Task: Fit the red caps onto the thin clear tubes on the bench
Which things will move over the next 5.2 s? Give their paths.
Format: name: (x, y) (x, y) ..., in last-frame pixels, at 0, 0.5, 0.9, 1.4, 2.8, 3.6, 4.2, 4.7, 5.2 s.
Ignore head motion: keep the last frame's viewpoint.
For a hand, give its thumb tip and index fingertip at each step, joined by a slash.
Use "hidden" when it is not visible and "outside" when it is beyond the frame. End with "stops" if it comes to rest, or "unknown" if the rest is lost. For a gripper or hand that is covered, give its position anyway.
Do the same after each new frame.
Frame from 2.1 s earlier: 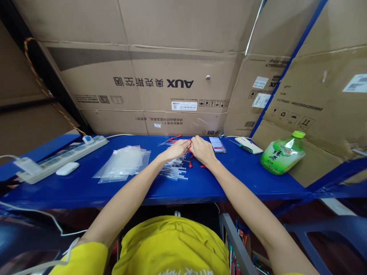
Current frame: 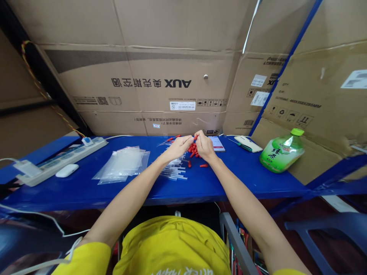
red cap: (196, 137) (228, 125) hidden hidden hidden hidden hidden hidden hidden
left hand: (195, 138)/(188, 146) (187, 137)/(182, 145) (186, 145)/(183, 147) (184, 147)/(182, 148) (189, 141)/(191, 143) (189, 143)/(191, 145) stops
right hand: (198, 137)/(194, 138) (227, 128)/(223, 127) (201, 142)/(201, 140) (201, 145)/(202, 147) (194, 142)/(194, 140) (196, 144)/(193, 141) (193, 145)/(191, 141) (192, 147)/(192, 144) (193, 145)/(192, 145)

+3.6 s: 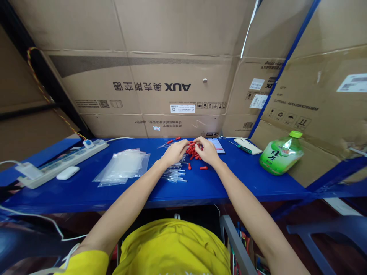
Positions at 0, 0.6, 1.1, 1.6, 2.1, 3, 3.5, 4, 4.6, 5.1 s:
left hand: (189, 146)/(191, 147) (190, 148)/(191, 148) (189, 150)/(189, 154) (191, 148)/(189, 154) (190, 145)/(188, 151) (191, 145)/(190, 151) (193, 144)/(190, 152) (193, 146)/(189, 154) (192, 147)/(189, 155) (191, 145)/(183, 153)

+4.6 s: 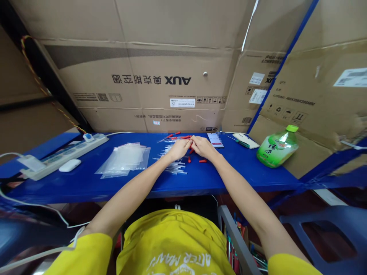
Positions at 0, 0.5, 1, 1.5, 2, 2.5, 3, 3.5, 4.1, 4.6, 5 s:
left hand: (192, 140)/(189, 149) (191, 139)/(183, 146) (191, 137)/(182, 145) (193, 137)/(183, 145) (189, 140)/(187, 144) (191, 139)/(188, 145) (191, 140)/(190, 147) (189, 138)/(186, 144) stops
right hand: (193, 143)/(191, 144) (192, 142)/(189, 138) (191, 141)/(189, 139) (193, 141)/(191, 142) (190, 142)/(192, 143) (192, 141)/(192, 142) (193, 141)/(192, 141) (191, 141)/(189, 137) (192, 140)/(191, 139) (192, 141)/(191, 139) (191, 141)/(190, 136)

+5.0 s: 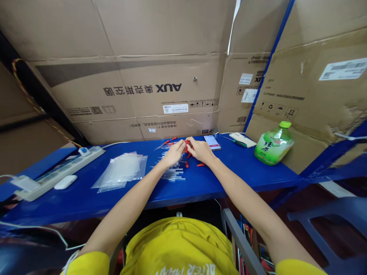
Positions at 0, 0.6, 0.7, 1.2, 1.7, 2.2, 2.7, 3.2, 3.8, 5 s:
red cap: (188, 142) (189, 142) (189, 142) (200, 136) (198, 136) hidden hidden hidden hidden hidden
thin clear tube: (185, 144) (191, 141) (192, 140) (196, 138) hidden hidden hidden hidden hidden hidden
left hand: (187, 143)/(184, 149) (191, 144)/(186, 151) (192, 144)/(186, 151) (190, 141)/(185, 150) (179, 148)/(178, 149) (175, 146)/(176, 147) (174, 151)/(175, 150) (168, 142)/(171, 144) (175, 144)/(176, 146) (172, 140)/(172, 147)
right hand: (188, 146)/(186, 141) (190, 145)/(188, 145) (192, 145)/(188, 145) (199, 138)/(196, 139) (199, 140)/(196, 136) (199, 144)/(199, 146) (184, 130)/(183, 132) (174, 140)/(174, 140) (175, 143)/(177, 142) (174, 143)/(173, 141)

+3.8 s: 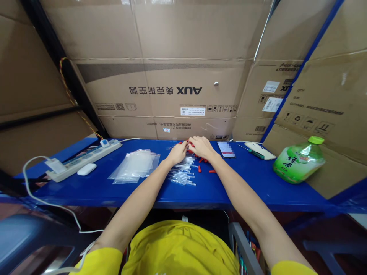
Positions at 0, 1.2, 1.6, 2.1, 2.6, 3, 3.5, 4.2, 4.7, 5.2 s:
left hand: (188, 146)/(189, 148) (186, 142)/(185, 149) stops
right hand: (189, 145)/(190, 144) (188, 145)/(187, 143) (188, 144)/(187, 143) (192, 141)/(188, 134) (189, 143)/(188, 141) (190, 145)/(189, 142) (190, 143)/(189, 143) (191, 144)/(189, 140) (189, 145)/(187, 141) (190, 144)/(188, 143)

